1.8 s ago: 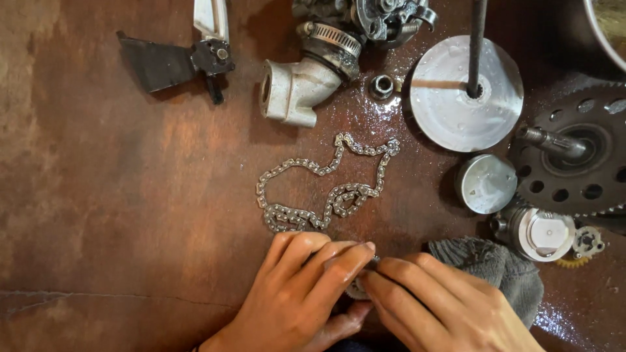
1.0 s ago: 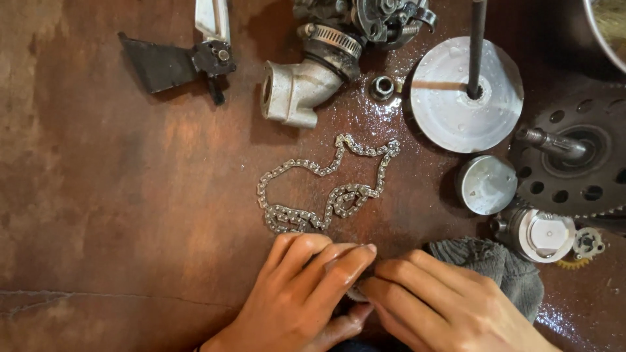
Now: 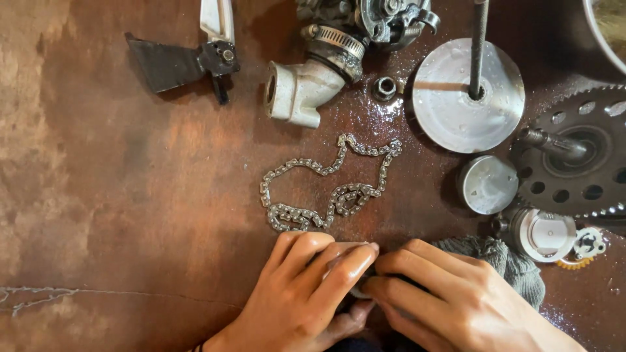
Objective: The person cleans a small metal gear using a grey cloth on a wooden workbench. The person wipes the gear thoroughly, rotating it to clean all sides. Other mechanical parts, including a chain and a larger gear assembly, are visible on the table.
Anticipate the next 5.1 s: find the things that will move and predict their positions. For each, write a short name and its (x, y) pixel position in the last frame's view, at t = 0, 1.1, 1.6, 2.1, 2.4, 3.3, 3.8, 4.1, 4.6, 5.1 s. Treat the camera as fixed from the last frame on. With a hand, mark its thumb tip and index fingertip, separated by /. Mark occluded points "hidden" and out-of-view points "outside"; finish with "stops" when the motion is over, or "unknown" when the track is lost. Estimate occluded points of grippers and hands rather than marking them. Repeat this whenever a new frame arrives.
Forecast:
small metal gear: (360, 287) (366, 279) stops
grey cloth: (492, 262) (500, 250) (499, 255) (493, 255) (492, 255) (487, 260) (487, 258) (488, 255) (421, 297) (415, 292)
left hand: (363, 307)/(369, 244) (356, 303)/(367, 244) (358, 302)/(368, 242) (359, 302)/(367, 241) (359, 303)/(366, 240) (361, 306)/(367, 241) (358, 307)/(366, 241) (359, 303)/(366, 241) (356, 296)/(364, 243) (354, 296)/(364, 243)
right hand: (390, 307)/(375, 283) (413, 298)/(389, 265) (400, 299)/(380, 268) (401, 307)/(382, 276) (404, 310)/(381, 277) (397, 310)/(384, 278) (396, 305)/(388, 274) (396, 302)/(387, 272) (405, 299)/(388, 265) (396, 290)/(390, 258)

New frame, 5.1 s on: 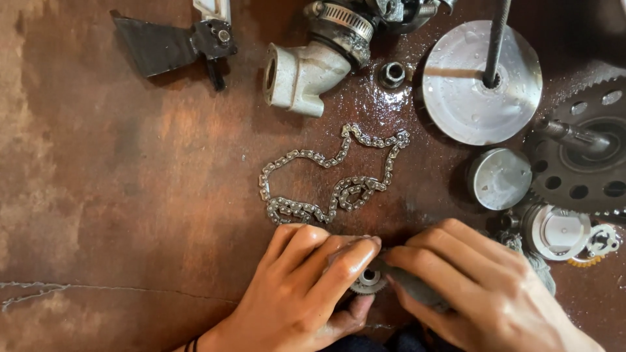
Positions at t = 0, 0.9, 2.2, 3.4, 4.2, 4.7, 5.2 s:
small metal gear: (369, 277) (368, 277) (369, 271) (358, 285) (364, 277) stops
grey cloth: (423, 290) (505, 254) (497, 260) (500, 265) stops
left hand: (358, 294)/(371, 240) (359, 301)/(372, 238) (364, 301)/(372, 236) (362, 305)/(372, 238) stops
right hand: (402, 287)/(397, 254) (395, 299)/(390, 271) (385, 295)/(384, 270) (382, 300)/(374, 271) (375, 307)/(366, 275) (377, 306)/(370, 276) (387, 301)/(382, 275)

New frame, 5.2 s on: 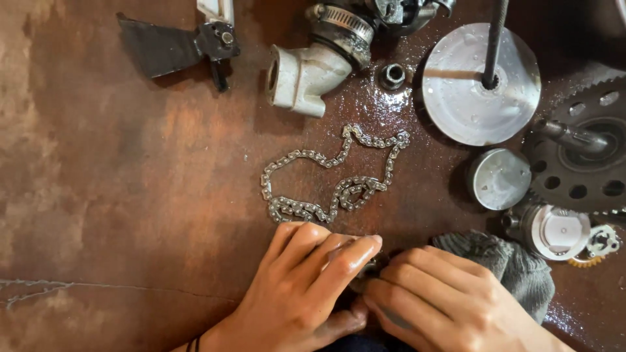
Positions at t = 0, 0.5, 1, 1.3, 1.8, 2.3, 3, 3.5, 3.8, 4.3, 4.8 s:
grey cloth: (499, 264) (494, 259) (429, 279) (432, 271) (504, 249) (433, 282) (511, 251) (505, 250) (501, 247) (507, 244) (516, 251)
left hand: (362, 304)/(370, 237) (362, 300)/(371, 236) (355, 295)/(371, 239) (370, 292)/(361, 225) (364, 289)/(360, 224) (364, 289)/(363, 228) (357, 289)/(368, 233) stops
right hand: (387, 297)/(382, 272) (389, 299)/(382, 272) (405, 280)/(396, 247) (406, 271)/(400, 239) (398, 296)/(387, 275) (398, 280)/(392, 255) (398, 282)/(393, 255) (395, 282)/(387, 256) (393, 282)/(385, 256) (402, 268)/(398, 244) (398, 280)/(401, 261)

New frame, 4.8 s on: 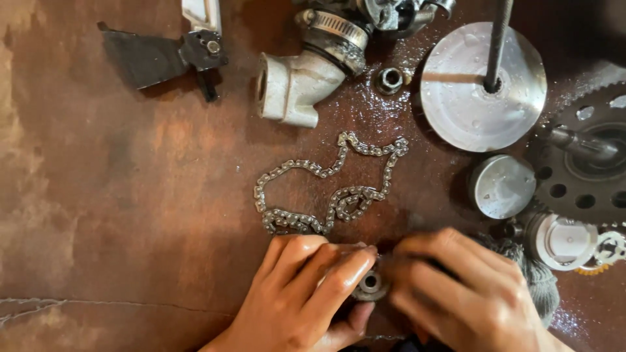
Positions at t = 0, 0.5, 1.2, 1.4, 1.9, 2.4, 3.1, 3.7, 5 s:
grey cloth: (518, 264) (506, 265) (442, 300) (443, 282) (433, 270) (488, 257) (507, 259) (502, 260) (514, 267)
right hand: (396, 293)/(398, 274) (394, 307)/(391, 287) (404, 288)/(397, 266) (408, 278)/(400, 253) (407, 269)/(414, 233) (402, 309)/(381, 280) (378, 303)/(386, 274) (378, 315)/(381, 294) (385, 308)/(377, 286)

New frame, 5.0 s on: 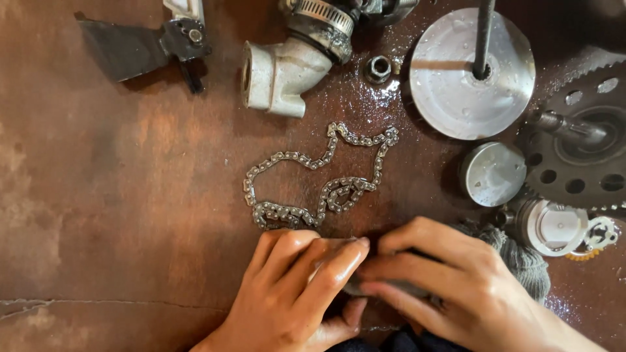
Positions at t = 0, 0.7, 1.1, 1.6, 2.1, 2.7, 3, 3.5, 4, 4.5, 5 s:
small metal gear: (355, 282) (355, 277) (359, 270) (360, 268) (359, 265) (357, 258) (358, 263) (358, 277) (357, 282) (356, 279) (359, 287)
left hand: (352, 297)/(361, 239) (352, 294)/(360, 233) (358, 293)/(358, 231) (363, 295)/(357, 230) (358, 289)/(357, 231) (357, 282)/(351, 222) (354, 286)/(354, 224) (346, 294)/(363, 233) (352, 309)/(371, 231) (352, 295)/(365, 226) (350, 298)/(375, 235)
right hand: (379, 299)/(370, 277) (381, 283)/(379, 257) (385, 297)/(386, 275) (380, 290)/(382, 272) (382, 302)/(375, 281) (375, 288)/(376, 265) (381, 279)/(382, 256) (377, 277)/(383, 256) (372, 291)/(378, 268) (376, 283)/(381, 263) (376, 285)/(380, 261)

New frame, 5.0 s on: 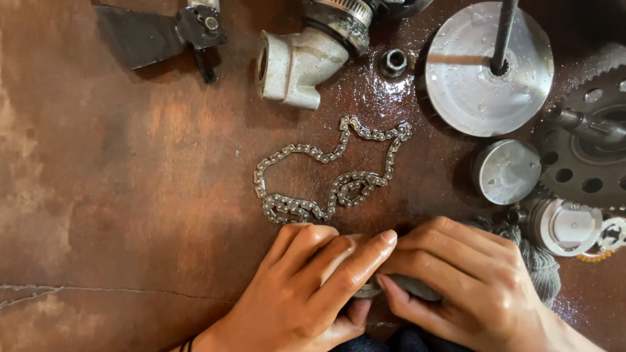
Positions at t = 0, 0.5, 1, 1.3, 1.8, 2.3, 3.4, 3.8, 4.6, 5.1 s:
small metal gear: (368, 286) (367, 286) (366, 286) (366, 287) (367, 283) (369, 268) (368, 266) (369, 266) (366, 269) (365, 270)
grey cloth: (526, 254) (525, 255) (523, 255) (520, 255) (519, 253) (521, 253) (428, 281) (450, 273) (428, 286) (417, 278)
left hand: (358, 296)/(386, 234) (356, 298)/(385, 236) (356, 298)/(385, 235) (356, 297)/(386, 235) (358, 296)/(384, 234) (364, 288)/(378, 223) (363, 284)/(377, 222) (359, 279)/(377, 220) stops
right hand: (385, 284)/(390, 260) (384, 283)/(390, 260) (383, 288)/(389, 269) (381, 292)/(389, 271) (383, 291)/(389, 267) (386, 282)/(394, 263) (391, 275)/(399, 256) (413, 258)/(425, 246) (394, 275)/(399, 256) (387, 272)/(393, 253)

